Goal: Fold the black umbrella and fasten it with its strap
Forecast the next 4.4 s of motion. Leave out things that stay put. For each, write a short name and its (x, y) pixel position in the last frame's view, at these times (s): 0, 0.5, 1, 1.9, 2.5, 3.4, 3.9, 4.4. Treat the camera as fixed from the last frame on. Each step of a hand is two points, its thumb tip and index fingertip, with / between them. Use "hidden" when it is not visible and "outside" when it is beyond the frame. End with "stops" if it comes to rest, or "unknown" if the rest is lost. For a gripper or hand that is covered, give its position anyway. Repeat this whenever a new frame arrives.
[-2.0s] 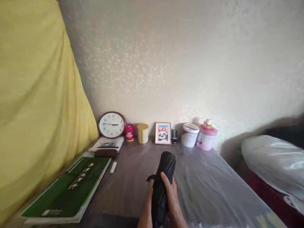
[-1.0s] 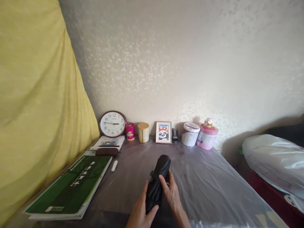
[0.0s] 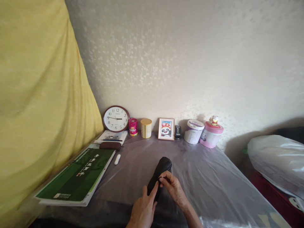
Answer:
black folding umbrella: (159, 180) (157, 182) (155, 183) (150, 180) (151, 179) (150, 174) (156, 179) (157, 180)
left hand: (151, 201)/(157, 183) (149, 208)/(148, 183) (144, 214)/(146, 184) (133, 197)/(132, 181) (130, 200)/(134, 174) (140, 198)/(138, 192) (145, 209)/(145, 203) (150, 208)/(152, 187)
right hand: (161, 177)/(160, 180) (159, 169)/(158, 168) (156, 177)/(151, 170) (180, 180)/(176, 178) (180, 182)/(175, 179) (181, 182)/(177, 180) unknown

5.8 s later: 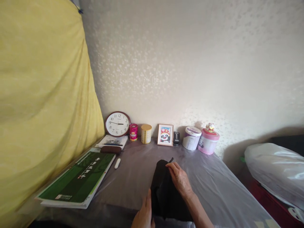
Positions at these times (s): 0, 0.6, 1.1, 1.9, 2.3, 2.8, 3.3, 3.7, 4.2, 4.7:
left hand: (148, 221)/(150, 190) (147, 217)/(155, 199) (151, 216)/(157, 195) (149, 206)/(158, 193) (147, 211)/(157, 192) (149, 221)/(156, 190) (150, 226)/(156, 191) (149, 222)/(154, 193) (148, 221)/(150, 190) (149, 215)/(152, 199)
right hand: (170, 167)/(165, 167) (155, 170)/(153, 172) (154, 171)/(153, 174) (157, 174)/(153, 176) (168, 163)/(166, 162) (186, 183)/(185, 186) (167, 171)/(165, 172) (159, 172)/(159, 172) (158, 173)/(159, 169) (153, 176)/(149, 178)

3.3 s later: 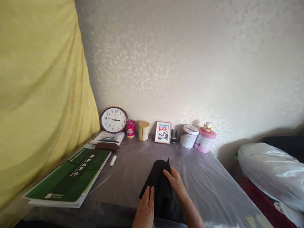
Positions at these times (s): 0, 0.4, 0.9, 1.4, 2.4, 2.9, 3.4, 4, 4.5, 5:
black folding umbrella: (161, 190) (160, 189) (160, 189) (158, 188) (157, 189) (157, 185) (159, 191) (158, 189) (156, 190) (158, 187)
left hand: (146, 224)/(153, 189) (145, 220)/(151, 191) (144, 219)/(147, 188) (145, 213)/(148, 197) unknown
right hand: (164, 170)/(163, 170) (156, 170)/(156, 170) (155, 170)/(156, 167) (150, 174)/(145, 176) (153, 166)/(150, 168) (156, 161)/(153, 163) (182, 180)/(179, 179) (170, 176)/(168, 173) (150, 174)/(152, 168) (147, 175)/(143, 179)

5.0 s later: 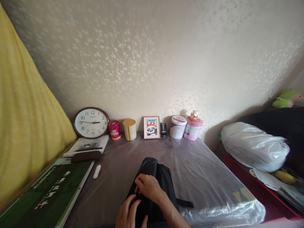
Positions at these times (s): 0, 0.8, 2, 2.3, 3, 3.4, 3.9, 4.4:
left hand: (142, 213)/(141, 199) (141, 215)/(145, 198) (139, 221)/(143, 192) (138, 222)/(143, 192) (140, 222)/(142, 192) (139, 226)/(143, 192) (139, 226)/(141, 195) unknown
right hand: (138, 180)/(135, 185) (141, 179)/(137, 180) (160, 162)/(158, 159) (172, 170)/(169, 170) (172, 168)/(168, 174) (157, 160)/(154, 163) (146, 163)/(146, 162) (140, 170)/(138, 173)

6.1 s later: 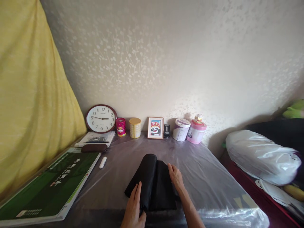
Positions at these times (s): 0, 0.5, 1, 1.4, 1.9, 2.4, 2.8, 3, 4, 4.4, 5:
black folding umbrella: (150, 183) (151, 183) (150, 183) (148, 182) (147, 183) (147, 182) (147, 183) (147, 182) (149, 180) (154, 181) (157, 183)
left hand: (137, 210)/(140, 183) (138, 211)/(140, 183) (139, 214)/(141, 183) (138, 217)/(142, 186) (137, 211)/(138, 193) (136, 215)/(145, 187) (133, 210)/(142, 186) (132, 210)/(140, 185) (129, 200)/(135, 182) (137, 200)/(140, 183) (140, 209)/(139, 182)
right hand: (168, 165)/(166, 170) (169, 167)/(169, 174) (163, 160)/(161, 165) (151, 158)/(150, 158) (144, 162)/(142, 165) (139, 176)/(136, 178) (146, 159)/(142, 158) (152, 157)/(149, 154) (174, 170)/(170, 170) unknown

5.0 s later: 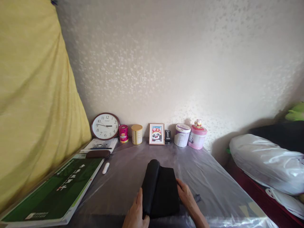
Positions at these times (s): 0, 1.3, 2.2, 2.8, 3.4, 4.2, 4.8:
right hand: (174, 183)/(169, 182) (148, 173)/(145, 178) (153, 162)/(149, 163) (175, 179)/(173, 182) (160, 167)/(158, 169) (146, 173)/(144, 178) (146, 183)/(141, 185)

